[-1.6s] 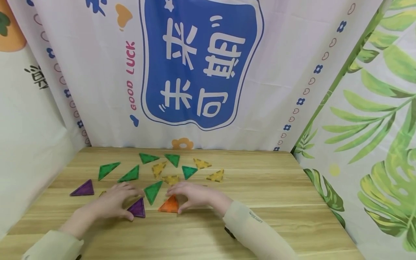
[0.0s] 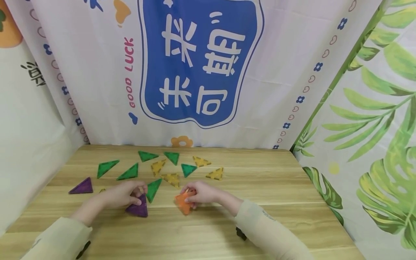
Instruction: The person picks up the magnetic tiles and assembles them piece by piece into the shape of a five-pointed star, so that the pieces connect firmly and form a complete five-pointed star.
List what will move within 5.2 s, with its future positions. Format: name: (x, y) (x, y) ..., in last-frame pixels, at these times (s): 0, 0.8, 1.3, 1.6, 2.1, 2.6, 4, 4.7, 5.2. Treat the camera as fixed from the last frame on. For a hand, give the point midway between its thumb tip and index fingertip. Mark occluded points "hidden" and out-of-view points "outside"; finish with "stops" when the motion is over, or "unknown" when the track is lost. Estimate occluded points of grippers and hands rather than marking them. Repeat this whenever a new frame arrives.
purple triangular magnetic tile: (139, 208) (170, 213) (179, 217) stops
orange triangular magnetic tile: (184, 203) (197, 208) (198, 210) (196, 213) stops
left hand: (140, 198) (169, 203) (177, 206) (179, 207) (177, 210) (177, 210) (178, 214) stops
right hand: (177, 198) (192, 203) (192, 206) (191, 208) (185, 210) (185, 208) (185, 169) (181, 169) (185, 170)

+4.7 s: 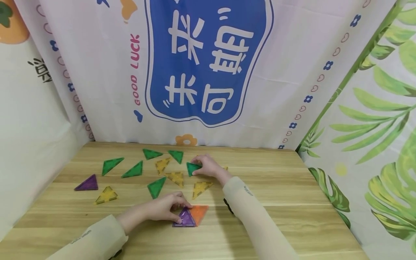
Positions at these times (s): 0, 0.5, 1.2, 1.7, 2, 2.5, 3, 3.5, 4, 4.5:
teal-green triangular magnetic tile: (192, 168) (191, 170) (203, 168) (208, 184) (210, 196) (211, 212) (209, 219) stops
left hand: (182, 213) (182, 214) (182, 214) (182, 213) (182, 213) (182, 213) (182, 214) (182, 214) (182, 213) (175, 208)
right hand: (186, 168) (189, 169) (196, 160) (200, 175) (204, 189) (205, 205) (204, 212) (204, 212) (197, 215) (197, 218)

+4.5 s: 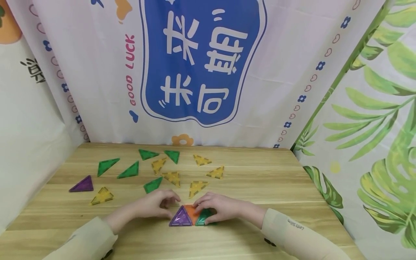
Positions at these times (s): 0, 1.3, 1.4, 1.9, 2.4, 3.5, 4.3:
purple triangular magnetic tile: (181, 218) (192, 211) stops
orange triangular magnetic tile: (193, 212) (202, 206) stops
teal-green triangular magnetic tile: (205, 217) (213, 212) stops
yellow triangular magnetic tile: (102, 196) (102, 196) (102, 196) (105, 196) (112, 195) (143, 184) (173, 212)
left hand: (172, 208) (105, 191) (104, 193) (104, 197) (112, 195) (142, 184) (172, 208)
right hand: (193, 217) (204, 212) stops

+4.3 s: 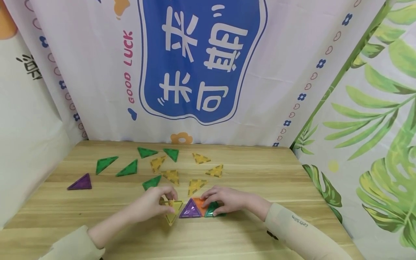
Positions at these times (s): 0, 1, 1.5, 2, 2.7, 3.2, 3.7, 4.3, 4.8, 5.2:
yellow triangular magnetic tile: (172, 211) (187, 226) stops
left hand: (171, 206) (186, 224) (185, 224) (183, 219) (184, 218) (182, 218) (181, 218) (159, 192) (121, 178) (99, 177)

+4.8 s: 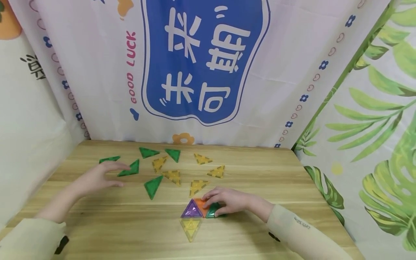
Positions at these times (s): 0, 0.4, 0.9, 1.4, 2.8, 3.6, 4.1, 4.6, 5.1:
purple triangular magnetic tile: (83, 182) (83, 182) (86, 182) (86, 182) (123, 163) (163, 171) (187, 195) (208, 221) (212, 228)
left hand: (123, 178) (101, 177) (89, 182) (88, 182) (117, 158) (156, 166) (179, 190) (199, 215) (204, 222)

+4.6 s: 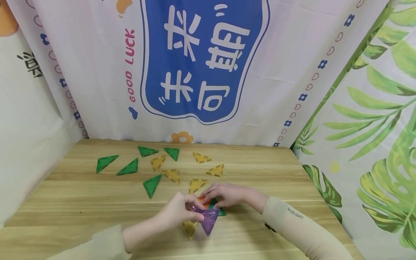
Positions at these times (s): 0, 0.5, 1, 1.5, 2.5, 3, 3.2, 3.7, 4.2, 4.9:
purple triangular magnetic tile: (208, 220) (212, 227) (207, 230) (204, 229) (211, 228) (212, 229) (212, 229) (213, 229) (214, 227) (214, 224)
left hand: (199, 213) (204, 221) (201, 224) (196, 225) (199, 230) (193, 233) (193, 233) (196, 237) (198, 237) (193, 228)

